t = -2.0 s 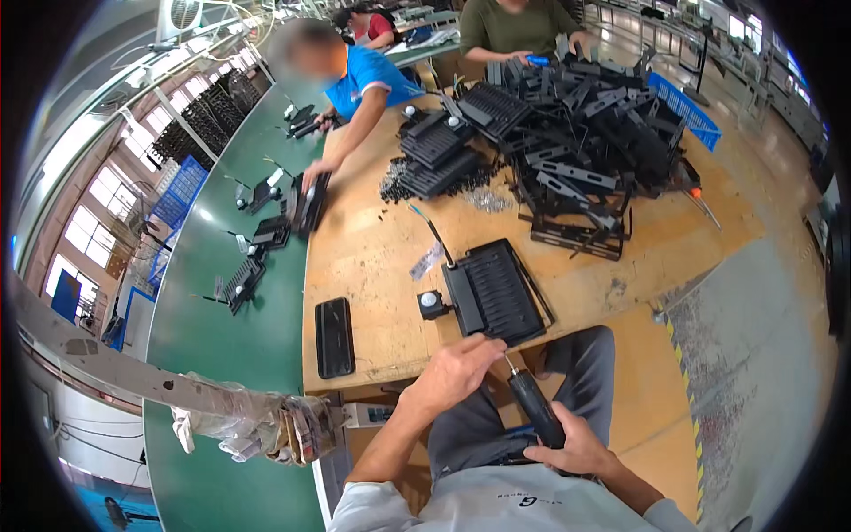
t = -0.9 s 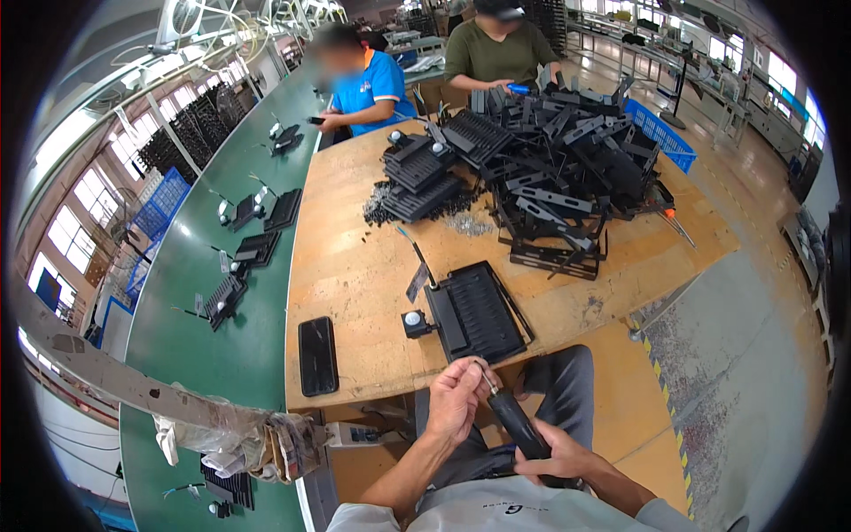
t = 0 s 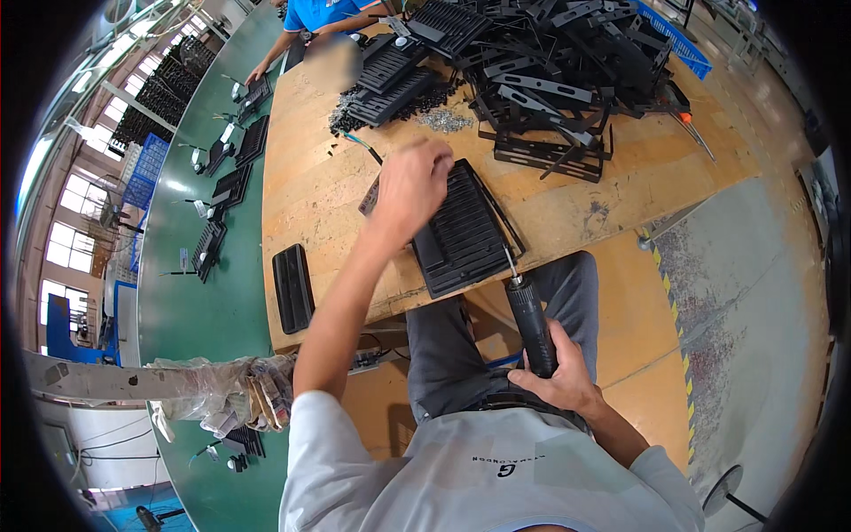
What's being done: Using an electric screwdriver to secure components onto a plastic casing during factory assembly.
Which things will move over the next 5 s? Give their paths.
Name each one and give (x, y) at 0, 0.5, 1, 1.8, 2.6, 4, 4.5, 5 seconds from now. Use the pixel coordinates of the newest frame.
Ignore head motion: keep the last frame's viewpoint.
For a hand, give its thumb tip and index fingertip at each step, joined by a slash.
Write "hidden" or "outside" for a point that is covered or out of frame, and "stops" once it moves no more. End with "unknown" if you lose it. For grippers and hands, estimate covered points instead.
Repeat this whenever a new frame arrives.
black electric screwdriver: (531, 326) (538, 336) (530, 353) (529, 353) (518, 345) (515, 341) stops
left hand: (447, 162)/(445, 155) (443, 126)/(445, 124) (445, 115)/(443, 111) (442, 103)/(441, 99) (457, 261)/(456, 253) (452, 294)/(469, 267) (434, 292)/(453, 268) (443, 284)/(458, 266)
right hand: (510, 375)/(526, 321) (520, 382)/(536, 334) (518, 401)/(527, 362) (518, 400)/(527, 366) (507, 394)/(515, 358) (506, 386)/(512, 351) (511, 383)/(515, 342) (512, 381)/(520, 338)

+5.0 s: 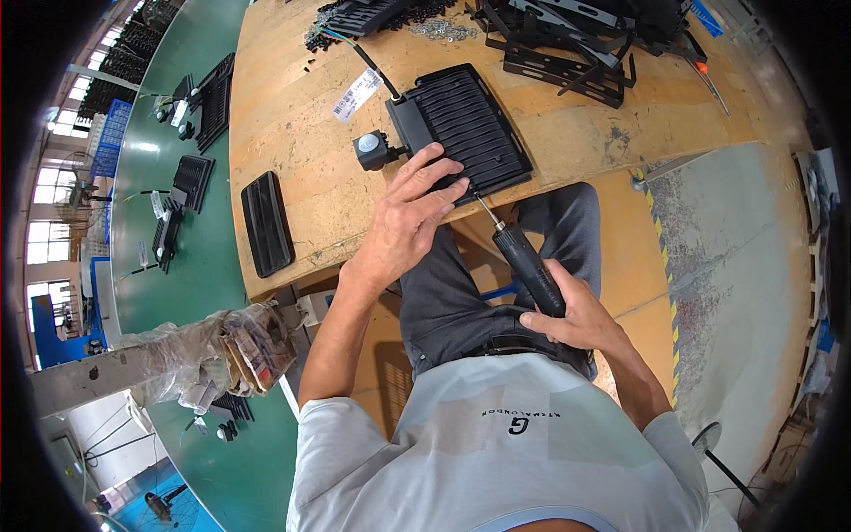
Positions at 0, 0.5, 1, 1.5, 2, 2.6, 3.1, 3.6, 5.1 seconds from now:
black electric screwdriver: (528, 271) (520, 283) (526, 283) (588, 295) (501, 289) (455, 312) (444, 328) (450, 331) (450, 315)
black floodlight casing with sensor: (457, 136) (459, 134) (462, 131) (437, 160) (362, 401) (298, 486) outside hidden hidden
left hand: (446, 206)/(465, 186) (448, 208)/(469, 186) (452, 207)/(475, 185) (475, 225)/(475, 197) (400, 437)/(356, 422) (317, 451)/(290, 450) outside (294, 495)/(286, 496) (290, 473)/(277, 475)
right hand: (524, 321)/(530, 271) (505, 333)/(510, 294) (508, 335)/(512, 292) (575, 349)/(591, 308) (515, 322)/(502, 293) (476, 339)/(457, 309) (464, 351)/(447, 323) (477, 354)/(467, 329) (480, 336)/(462, 315)

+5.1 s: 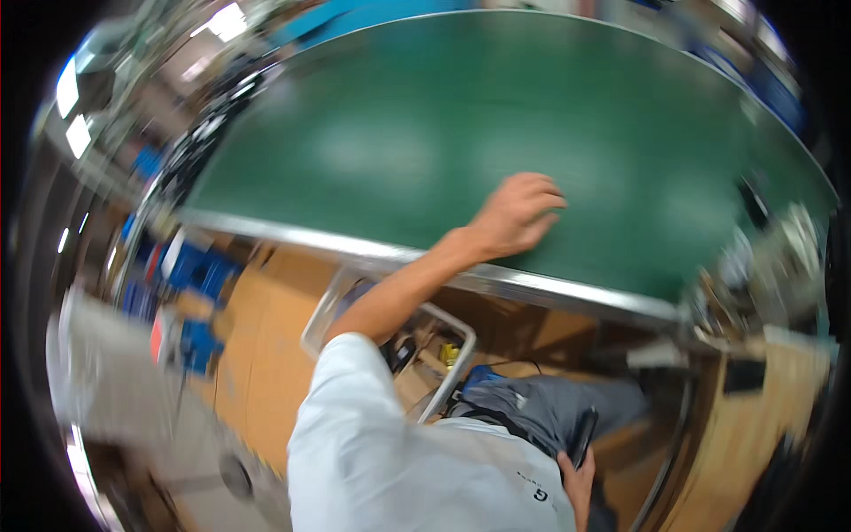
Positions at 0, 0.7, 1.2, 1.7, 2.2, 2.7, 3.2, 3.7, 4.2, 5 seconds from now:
black electric screwdriver: (584, 436) (564, 462) (561, 458) (565, 454) (566, 452) (557, 479) (547, 503) (547, 495) (540, 503) (542, 501)
black floodlight casing with sensor: (754, 199) (754, 199) (749, 197) (690, 181) (595, 143) (679, 505) (709, 477) (707, 499) stops
left hand: (550, 220)/(560, 206) (651, 218)/(666, 213) (726, 208)/(746, 189) (657, 173)/(676, 160) (559, 154)/(562, 142) (696, 452)/(711, 500) (728, 445)/(728, 474) outside outside outside
right hand: (557, 456)/(573, 441) (544, 466)/(555, 464) (542, 458)/(552, 460) (548, 454)/(554, 458) (544, 455)/(551, 453) (546, 474)/(554, 472) (536, 498)/(535, 499) (536, 490)/(535, 494) (534, 498)/(526, 504) (535, 494)/(532, 497)

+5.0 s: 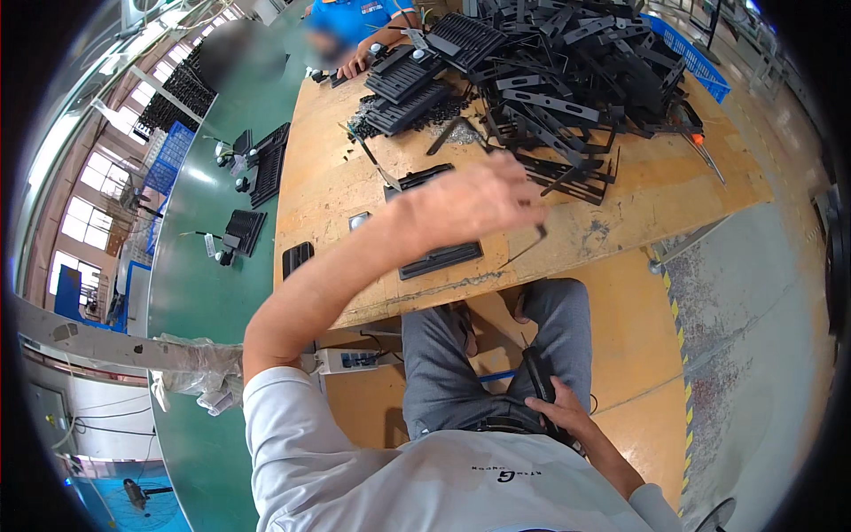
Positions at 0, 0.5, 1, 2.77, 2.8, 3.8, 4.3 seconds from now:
black floodlight casing with sensor: (436, 233) (436, 233) (436, 233) (444, 210) (444, 210) (455, 238) (454, 229)
black U-shaped metal bracket: (516, 180) (475, 198) (459, 203) (473, 197) (473, 197) (492, 221) (484, 215)
left hand: (506, 209)/(540, 208) (463, 212)/(492, 215) (392, 275)/(392, 251) (500, 238)/(487, 211) (499, 238)/(486, 211) (478, 223)/(469, 185) (497, 277)/(500, 229)

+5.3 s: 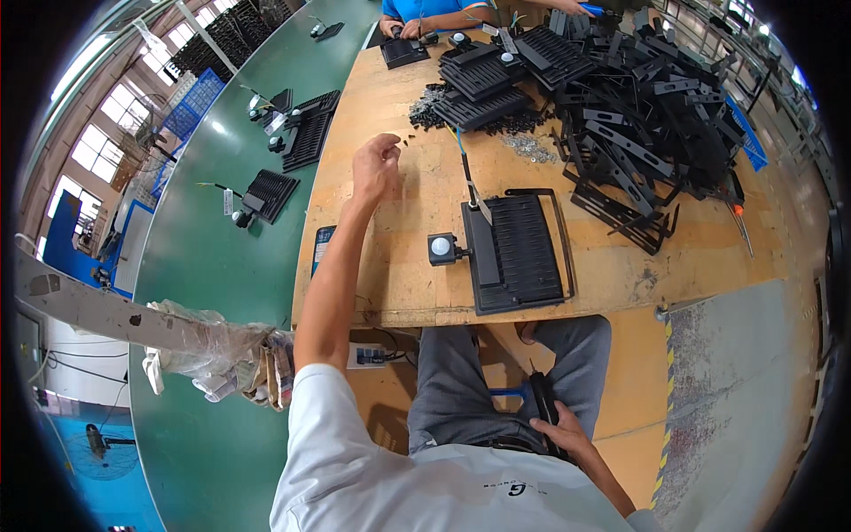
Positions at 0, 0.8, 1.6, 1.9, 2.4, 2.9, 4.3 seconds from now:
black electric screwdriver: (545, 403) (556, 414) (525, 391) (528, 400) (544, 394) (544, 401) (546, 394)
left hand: (395, 148)/(394, 139) (387, 160)/(391, 151) (484, 307)/(498, 305) (493, 317)/(506, 314) (520, 319)/(534, 320) (522, 319)/(538, 301) (558, 254)/(559, 231)
right hand: (530, 423)/(543, 413) (542, 452)/(552, 417) (506, 443)/(521, 399) (516, 452)/(516, 402) (516, 435)/(540, 391) (514, 450)/(535, 409) (525, 435)/(536, 401)

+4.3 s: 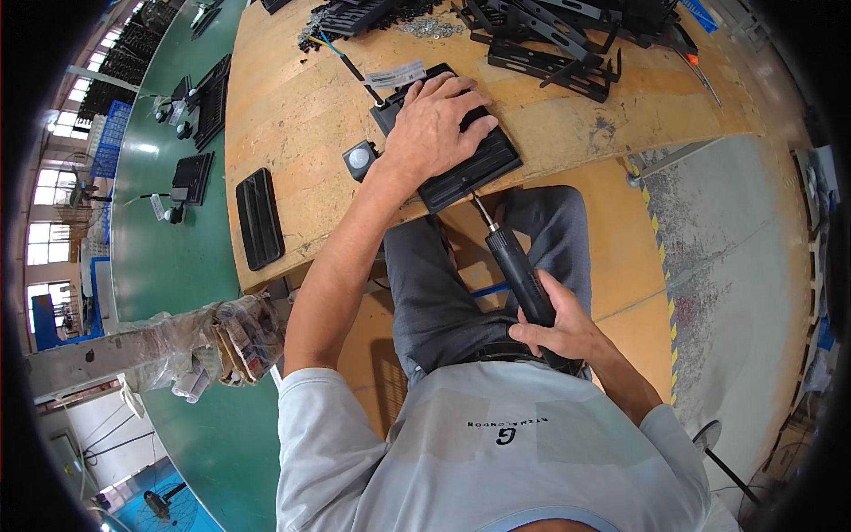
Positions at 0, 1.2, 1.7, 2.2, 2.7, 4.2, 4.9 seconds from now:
black electric screwdriver: (521, 279) (513, 268) (511, 271) (512, 267) (514, 261) (507, 277) (511, 275)
black U-shaped metal bracket: (495, 117) (497, 109) (497, 109) (497, 109) (497, 109) (510, 121) (516, 121)
left hand: (488, 121)/(482, 98) (406, 64)/(417, 54) (439, 49)/(439, 45) (432, 29)/(430, 28) (457, 156)/(454, 151) (455, 202)/(456, 192) (446, 203)/(446, 193)
right hand: (510, 333)/(514, 290) (504, 323)/(500, 273) (503, 327)/(504, 286) (503, 321)/(506, 283) (507, 320)/(507, 275) (500, 332)/(505, 299) (500, 328)/(504, 294)

